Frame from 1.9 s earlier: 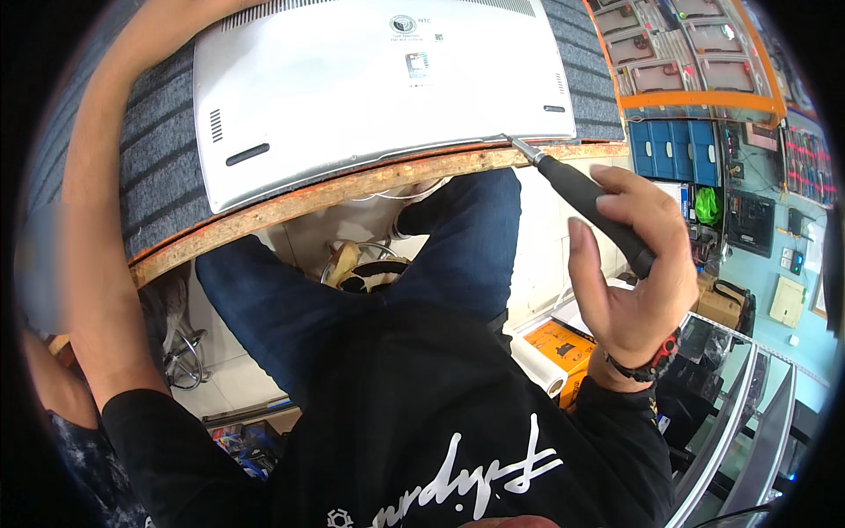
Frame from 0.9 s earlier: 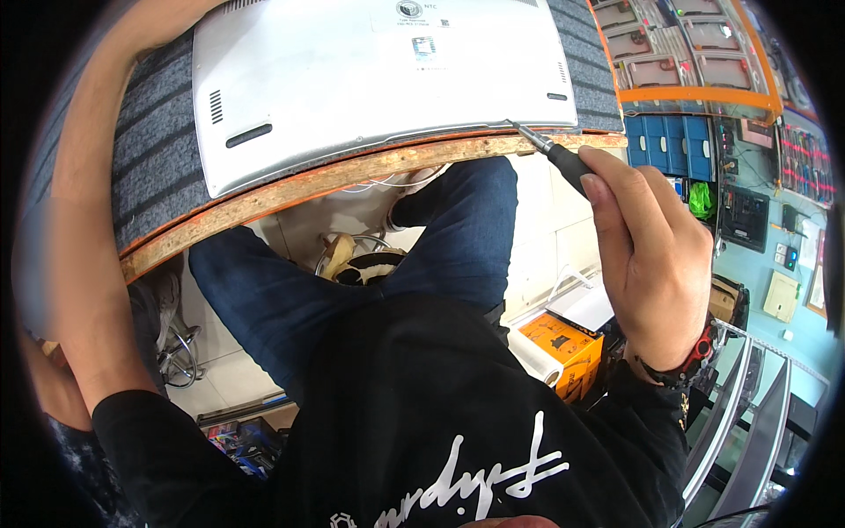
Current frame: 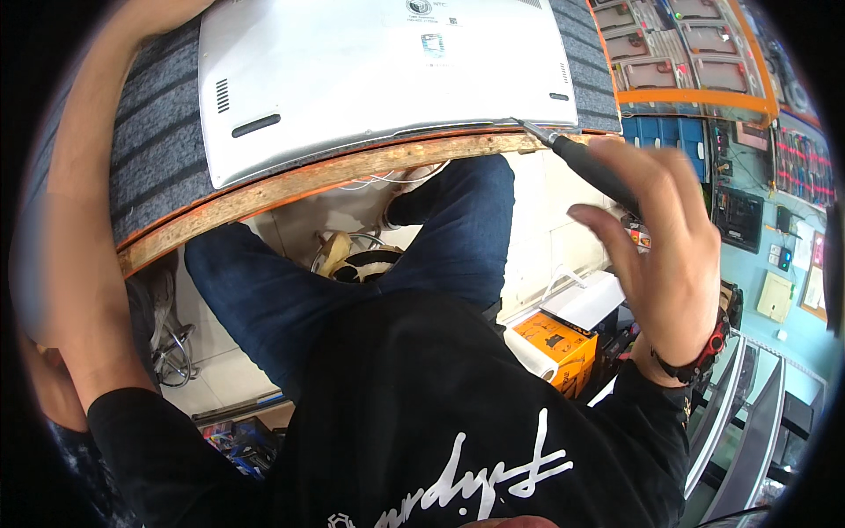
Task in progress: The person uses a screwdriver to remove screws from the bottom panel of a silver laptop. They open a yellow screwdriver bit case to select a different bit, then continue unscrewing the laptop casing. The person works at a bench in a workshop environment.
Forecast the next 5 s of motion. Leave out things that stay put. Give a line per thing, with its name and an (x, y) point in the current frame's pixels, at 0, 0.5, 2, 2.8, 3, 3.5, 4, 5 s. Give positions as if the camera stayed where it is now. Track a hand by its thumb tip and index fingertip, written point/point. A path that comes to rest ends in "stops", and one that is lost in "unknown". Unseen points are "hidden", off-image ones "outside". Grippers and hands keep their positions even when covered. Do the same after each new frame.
black-handled screwdriver: (589, 166) (593, 165) (596, 154) outside (601, 10) (642, 62) (651, 69) (485, 185)
tiny laptop screw: hidden hidden (531, 116) outside hidden hidden hidden hidden
right hand: (609, 197)/(602, 165) (609, 199)/(607, 161) (633, 194)/(624, 161) (580, 44)/outside (606, 48)/(630, 6) (644, 90)/(659, 62) (652, 101)/(668, 76) (492, 207)/(669, 148)

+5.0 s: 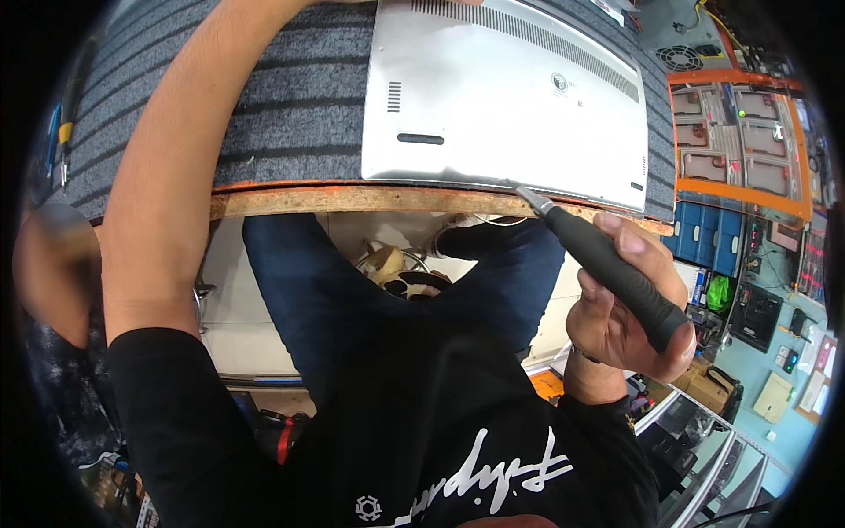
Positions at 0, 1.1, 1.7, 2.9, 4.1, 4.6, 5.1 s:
black-handled screwdriver: (593, 251) (567, 260) (559, 264) (576, 243) (586, 225) (687, 143) (646, 90)
tiny laptop screw: hidden hidden hidden hidden (507, 185) (605, 45) (561, 1)
left hand: outside outside outside outside outside (545, 17)/(549, 6) (547, 3)/outside
right hand: (586, 266)/(711, 255) (553, 279)/(647, 388) (533, 287)/(605, 381) (600, 287)/(587, 248) (632, 275)/(604, 249) (685, 187)/(709, 159) (649, 128)/(666, 99)

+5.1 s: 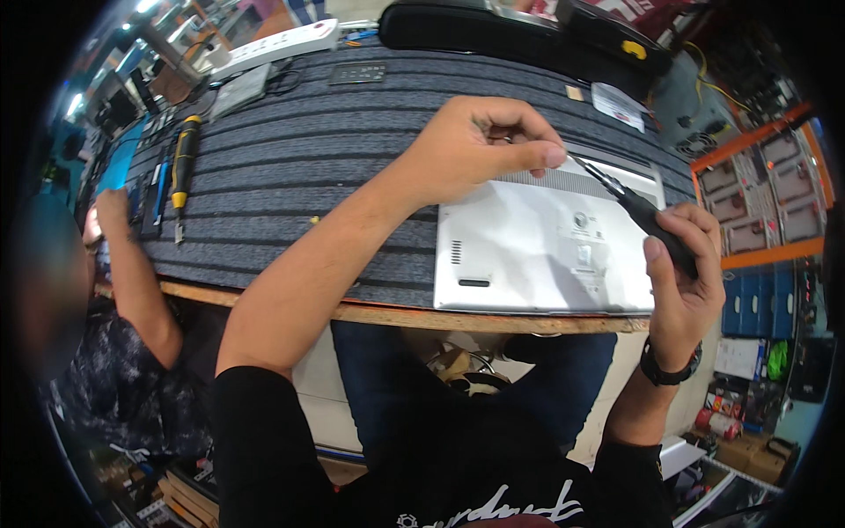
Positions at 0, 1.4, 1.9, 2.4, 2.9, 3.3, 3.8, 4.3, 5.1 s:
black-handled screwdriver: (642, 214) (696, 205) (717, 232) (511, 324) (474, 299) (470, 301) (448, 310) (456, 301) (464, 302)
left hand: (556, 163)/(556, 155) (356, 71)/(356, 65) (513, 151)/(513, 123) (526, 177)/(536, 133) (530, 173)/(532, 137) (526, 174)/(527, 140) stops
right hand: (647, 246)/(658, 218) (698, 219)/(703, 204) (731, 250)/(761, 221) (515, 341)/(593, 306) (490, 307)/(519, 217) (491, 305)/(491, 217) (479, 314)/(440, 246) (472, 305)/(445, 250) (467, 301)/(449, 264)

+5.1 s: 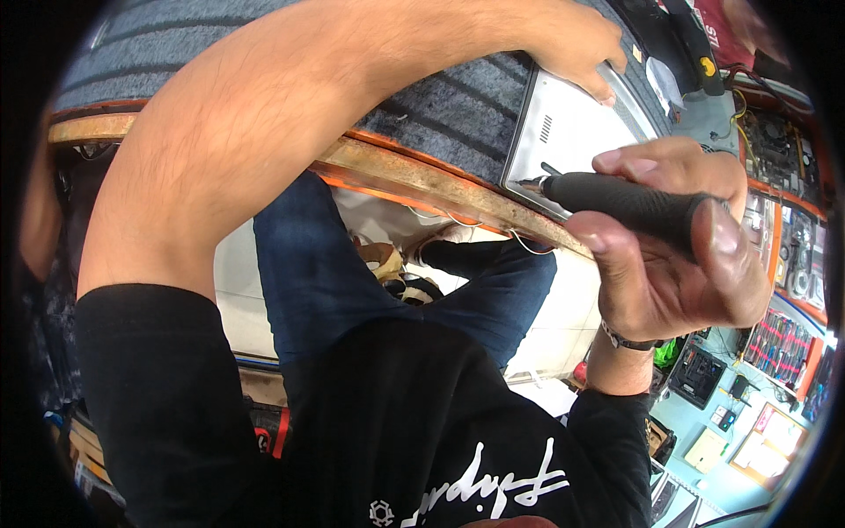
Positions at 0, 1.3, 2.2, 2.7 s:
black-handled screwdriver: (610, 198) (571, 188) (552, 186) (570, 190)
right hand: (580, 195)/(649, 153) (602, 218)/(607, 179) (621, 221)/(616, 185) (588, 225)/(598, 194)

